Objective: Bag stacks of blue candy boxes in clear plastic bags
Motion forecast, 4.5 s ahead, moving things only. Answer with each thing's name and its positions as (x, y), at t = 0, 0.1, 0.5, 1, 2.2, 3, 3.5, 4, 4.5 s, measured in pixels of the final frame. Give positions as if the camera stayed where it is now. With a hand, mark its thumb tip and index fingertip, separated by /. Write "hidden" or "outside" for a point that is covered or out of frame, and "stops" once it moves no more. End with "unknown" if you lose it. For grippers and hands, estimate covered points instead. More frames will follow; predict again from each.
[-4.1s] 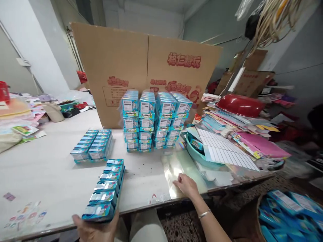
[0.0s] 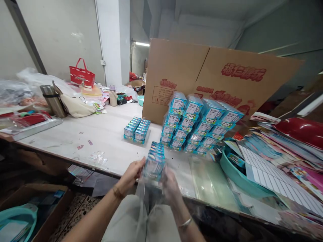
row of blue candy boxes: (154, 161) (158, 154) (157, 140) (158, 140) (157, 145) (159, 171) (159, 172) (146, 140) (131, 115)
clear plastic bag: (153, 192) (161, 147) (162, 121) (158, 129) (157, 140) (159, 171) (159, 174) (146, 140) (131, 115)
left hand: (146, 156)/(144, 166) (147, 145)/(147, 151) unknown

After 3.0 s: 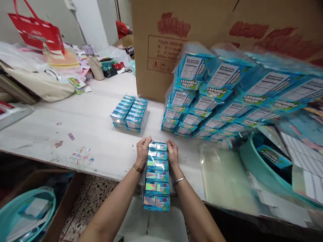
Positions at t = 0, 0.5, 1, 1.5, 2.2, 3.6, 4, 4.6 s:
row of blue candy boxes: (157, 175) (157, 178) (136, 148) (117, 102) (121, 108) stops
clear plastic bag: (157, 178) (157, 180) (136, 148) (118, 102) (121, 108) stops
bagged row of blue candy boxes: (136, 114) (136, 114) (136, 114) (136, 114) (134, 118) (107, 76) (107, 82) (109, 79)
left hand: (151, 138)/(152, 144) (125, 156)/(128, 151) (105, 148)/(123, 134) (98, 87)/(115, 96) (134, 131)/(126, 125) (90, 61)/(106, 67) (88, 69)/(110, 80) (118, 172)/(113, 157)
right hand: (167, 141)/(166, 147) (188, 166)/(183, 159) unknown

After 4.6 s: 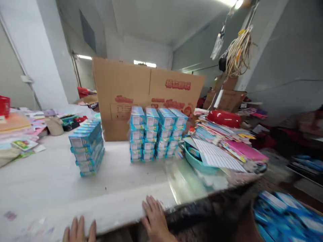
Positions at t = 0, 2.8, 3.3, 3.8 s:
left hand: (95, 222)/(88, 206) outside/(79, 232) (102, 238)/(85, 226) outside

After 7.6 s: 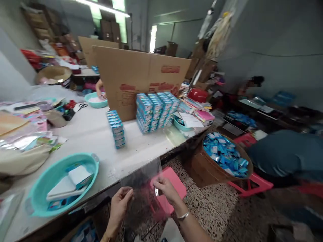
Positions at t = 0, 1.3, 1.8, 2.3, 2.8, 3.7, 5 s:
clear plastic bag: (143, 195) (242, 120) (285, 148) outside outside outside (201, 138)
left hand: (134, 189)/(133, 190) (239, 129)/(240, 139) (306, 161)/(311, 187) outside outside outside (196, 128)/(191, 132)
right hand: (153, 181)/(155, 186) (249, 113)/(244, 107) (318, 108)/outside outside outside outside unknown

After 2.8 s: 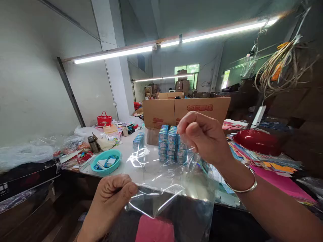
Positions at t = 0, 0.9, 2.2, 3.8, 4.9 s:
clear plastic bag: (169, 185) (145, 216) (173, 177) (191, 179) hidden
stack of clear plastic bags: (193, 181) (193, 181) (193, 181) (191, 180) (198, 169)
left hand: (134, 182)/(120, 201) (111, 190)/(106, 207) (172, 162)/(172, 166) (186, 174)/(183, 176) unknown
right hand: (188, 122)/(182, 133) (179, 107)/(157, 133) unknown

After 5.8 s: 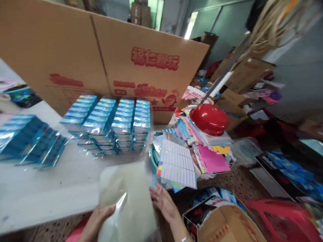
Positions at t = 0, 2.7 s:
stack of clear plastic bags: (126, 203) (162, 137)
left hand: (117, 205)/(121, 199) (151, 156)/(158, 161)
right hand: (164, 186)/(156, 183) (168, 172)/(168, 172)

